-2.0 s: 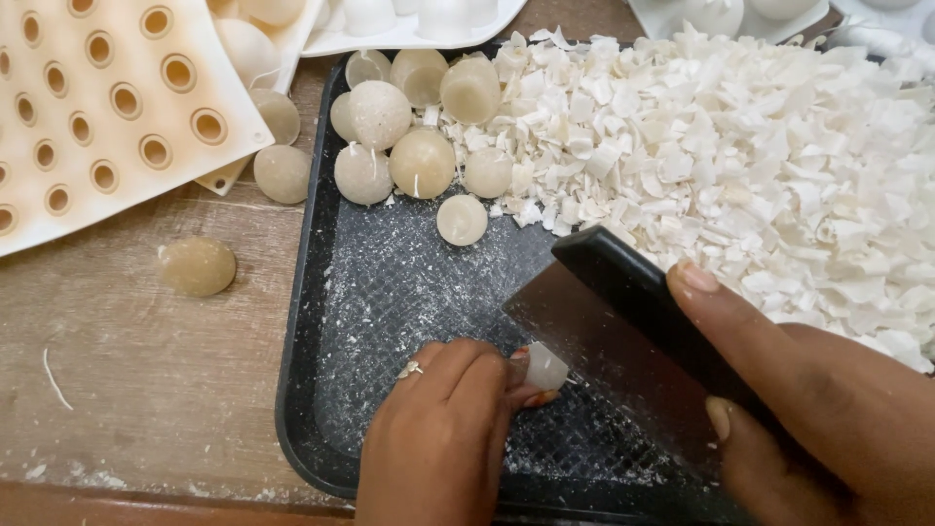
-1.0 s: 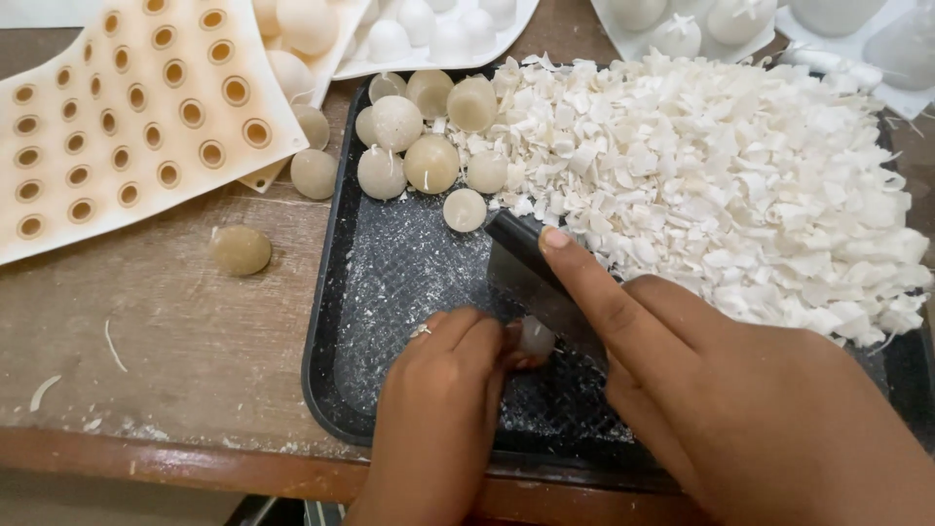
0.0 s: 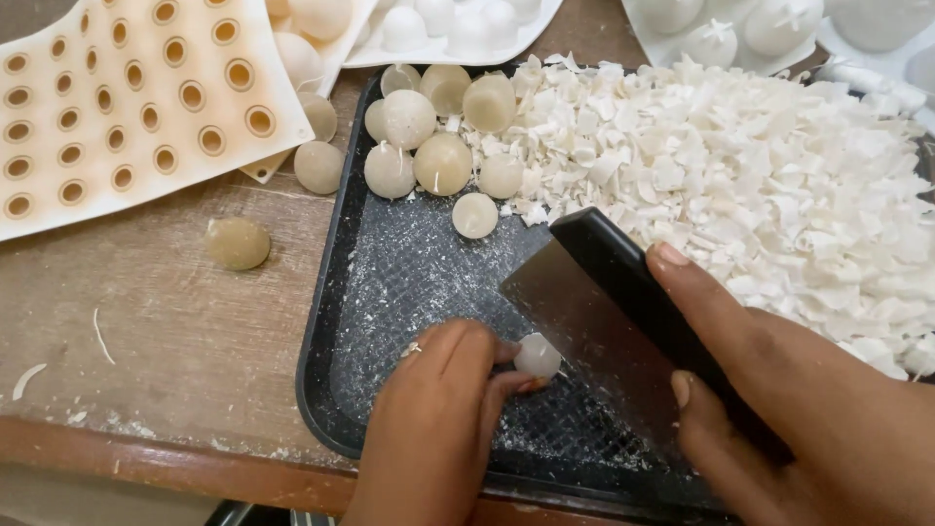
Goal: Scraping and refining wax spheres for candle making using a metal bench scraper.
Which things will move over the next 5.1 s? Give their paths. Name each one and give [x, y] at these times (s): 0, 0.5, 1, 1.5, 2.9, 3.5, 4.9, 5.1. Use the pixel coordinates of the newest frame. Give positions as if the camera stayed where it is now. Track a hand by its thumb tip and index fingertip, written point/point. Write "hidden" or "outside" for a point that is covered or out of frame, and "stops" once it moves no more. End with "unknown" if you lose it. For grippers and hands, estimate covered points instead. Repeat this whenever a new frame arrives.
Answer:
metal bench scraper with black handle: [621, 329] [616, 330] [615, 330] [614, 329] [593, 314] [637, 316] [620, 316] [612, 321]
right hand: [688, 403]/[677, 259] [690, 397]/[676, 267] [683, 391]/[665, 264] [682, 385]/[665, 262] [677, 395]/[656, 270] [702, 375]/[692, 240] [687, 380]/[679, 250] [679, 388]/[672, 261]

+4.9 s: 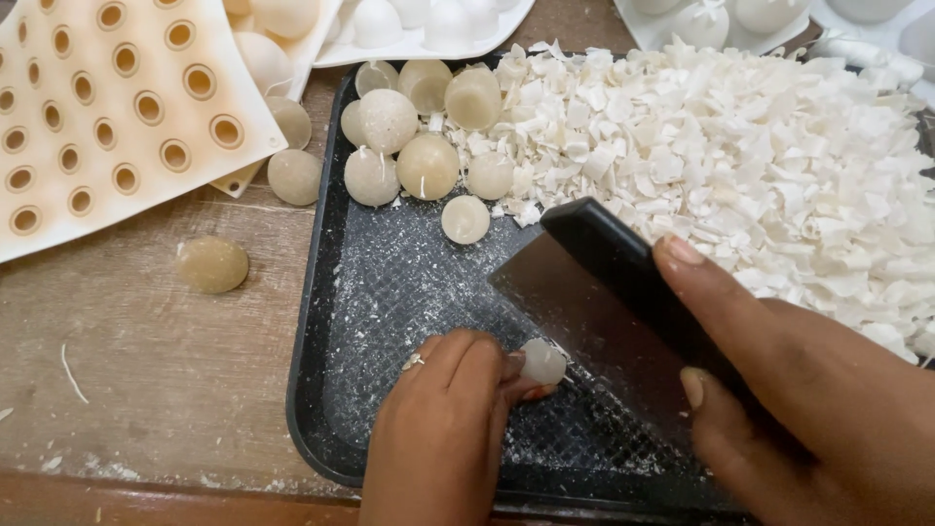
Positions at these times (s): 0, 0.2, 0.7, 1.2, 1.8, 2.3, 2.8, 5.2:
metal bench scraper with black handle: [621, 321] [613, 327] [613, 325] [599, 317] [557, 297] [718, 258] [664, 323] [637, 274]
small translucent white wax sphere: [542, 362] [542, 362] [540, 363] [536, 363] [548, 363] [551, 383] [564, 415] [562, 483]
left hand: [529, 382]/[501, 372] [529, 383]/[501, 372] [527, 381]/[500, 374] [525, 378]/[501, 372] [520, 380]/[505, 372] [538, 387]/[505, 380] [544, 394]/[511, 387] unknown
right hand: [694, 385]/[680, 251] [686, 393]/[673, 262] [683, 381]/[664, 257] [670, 372]/[640, 242] [650, 383]/[602, 261] [762, 291]/[794, 153] [710, 355]/[696, 202] [693, 300]/[669, 158]

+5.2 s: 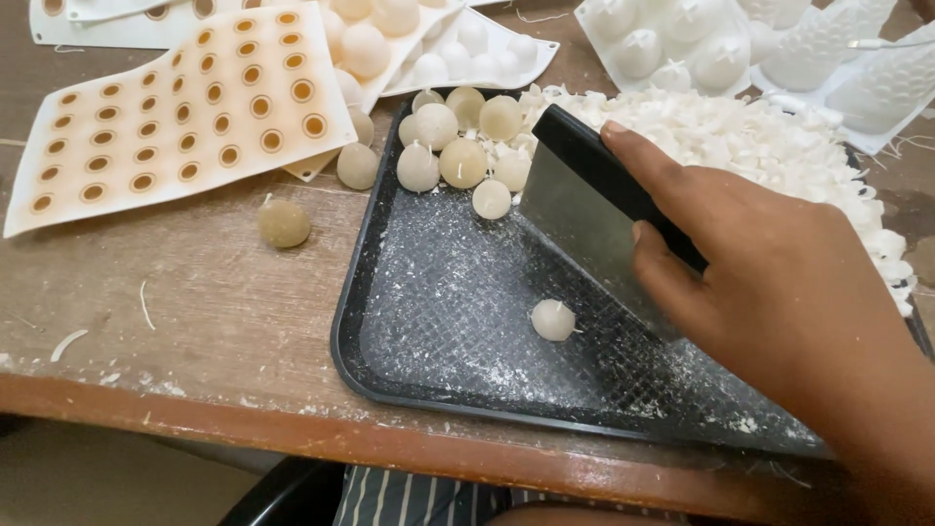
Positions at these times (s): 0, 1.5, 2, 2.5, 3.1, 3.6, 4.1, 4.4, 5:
metal bench scraper with black handle: [602, 219] [593, 230] [583, 220] [605, 225] [633, 243] [650, 251] [661, 259] [626, 275] [621, 270]
small translucent white wax sphere: [552, 320] [552, 320] [552, 320] [552, 320] [509, 288] [515, 265] [509, 269] [512, 264] [517, 262]
right hand: [645, 241]/[617, 127] [641, 256]/[608, 145] [628, 252]/[599, 147] [641, 245]/[629, 135] [668, 271]/[677, 205] [693, 268]/[710, 217] [692, 280]/[709, 207] [663, 297]/[672, 204] [665, 291]/[660, 203]

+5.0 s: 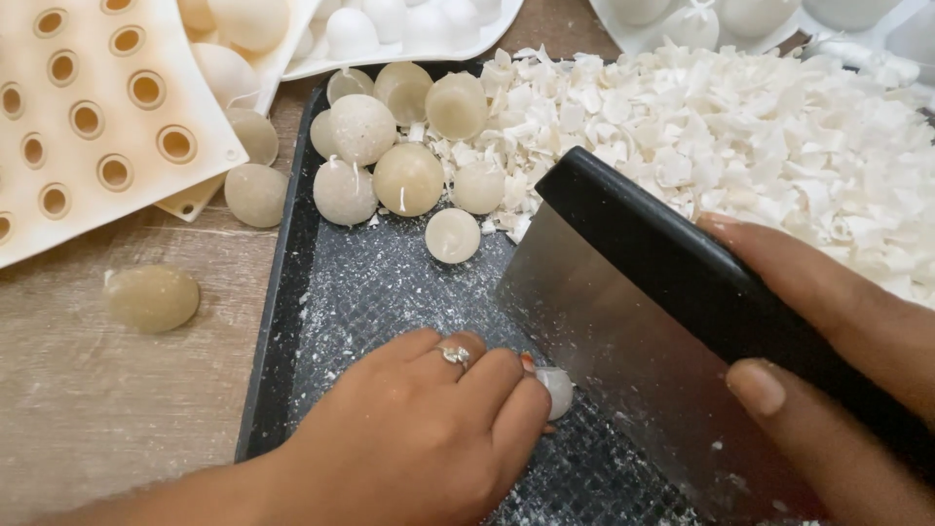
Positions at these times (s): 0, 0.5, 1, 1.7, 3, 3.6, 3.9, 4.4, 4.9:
metal bench scraper with black handle: [672, 329] [655, 294] [676, 336] [646, 331] [636, 309] [615, 309] [588, 298] [632, 303] [622, 309]
left hand: [524, 430]/[510, 410] [539, 423]/[494, 420] [548, 431]/[493, 421] [529, 416]/[503, 411] [534, 421]/[500, 414] [518, 422]/[503, 410] [529, 421]/[502, 413] [523, 426]/[500, 415] [526, 418]/[501, 414]
right hand: [741, 364]/[726, 235] [725, 370]/[738, 223] [734, 377]/[752, 242] [717, 392]/[694, 251] [709, 366]/[713, 222] [683, 372]/[677, 231] [673, 366]/[656, 223] [699, 351]/[712, 215] [694, 362]/[686, 227]

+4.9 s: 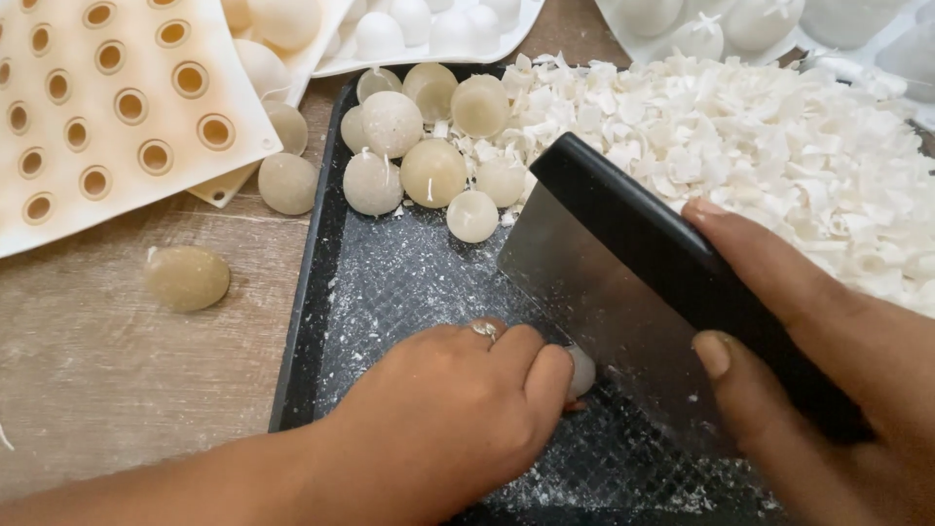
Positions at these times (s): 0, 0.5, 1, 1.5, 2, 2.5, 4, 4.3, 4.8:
metal bench scraper with black handle: [646, 295] [663, 300] [639, 306] [614, 295] [573, 271] [706, 257] [662, 301] [660, 289] [632, 281]
left hand: [552, 399]/[528, 395] [543, 406]/[527, 396] [536, 408]/[529, 391] [543, 406]/[531, 393] [538, 403]/[526, 397] [553, 409]/[526, 401] [545, 406]/[527, 398] [549, 402]/[530, 396] [531, 410]/[530, 399]
right hand: [715, 346]/[711, 217] [729, 343]/[744, 214] [706, 353]/[714, 226] [684, 354]/[684, 224] [647, 336]/[630, 199] [773, 307]/[813, 172] [729, 345]/[739, 216] [721, 323]/[710, 207] [701, 322]/[678, 201]

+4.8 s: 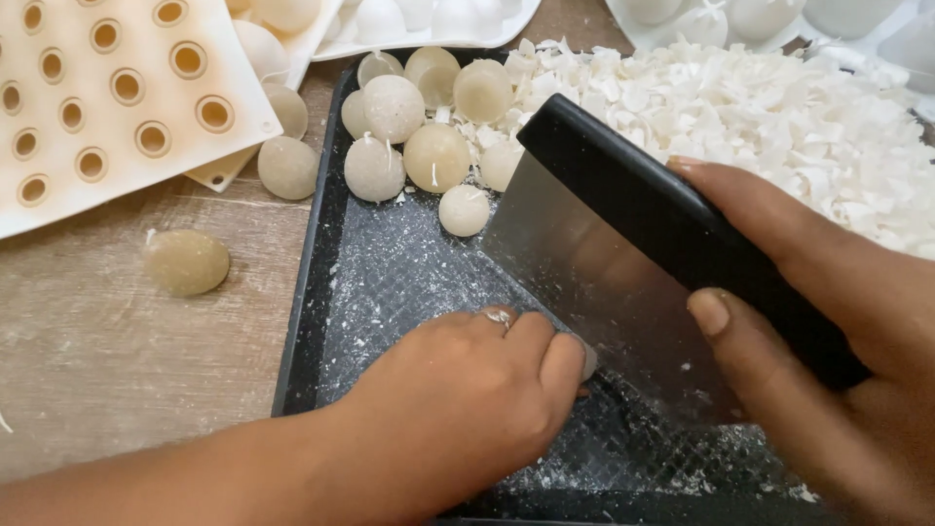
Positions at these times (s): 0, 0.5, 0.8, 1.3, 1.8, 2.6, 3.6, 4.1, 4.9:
metal bench scraper with black handle: [636, 263] [582, 255] [554, 251] [607, 236] [772, 221] [661, 282] [592, 267] [660, 258] [645, 273]
left hand: [532, 394]/[532, 382] [532, 395]/[533, 380] [538, 390]/[539, 374] [540, 393]/[536, 383] [573, 390]/[531, 377] [566, 400]/[532, 380] [555, 393]/[536, 384] [576, 400]/[537, 388] [562, 401]/[541, 376]
right hand: [705, 304]/[684, 182] [658, 296]/[629, 168] [624, 304]/[597, 179] [669, 283]/[664, 137] [839, 250]/[859, 118] [733, 331]/[729, 184] [668, 339]/[659, 200] [724, 304]/[738, 157] [714, 337]/[722, 190]

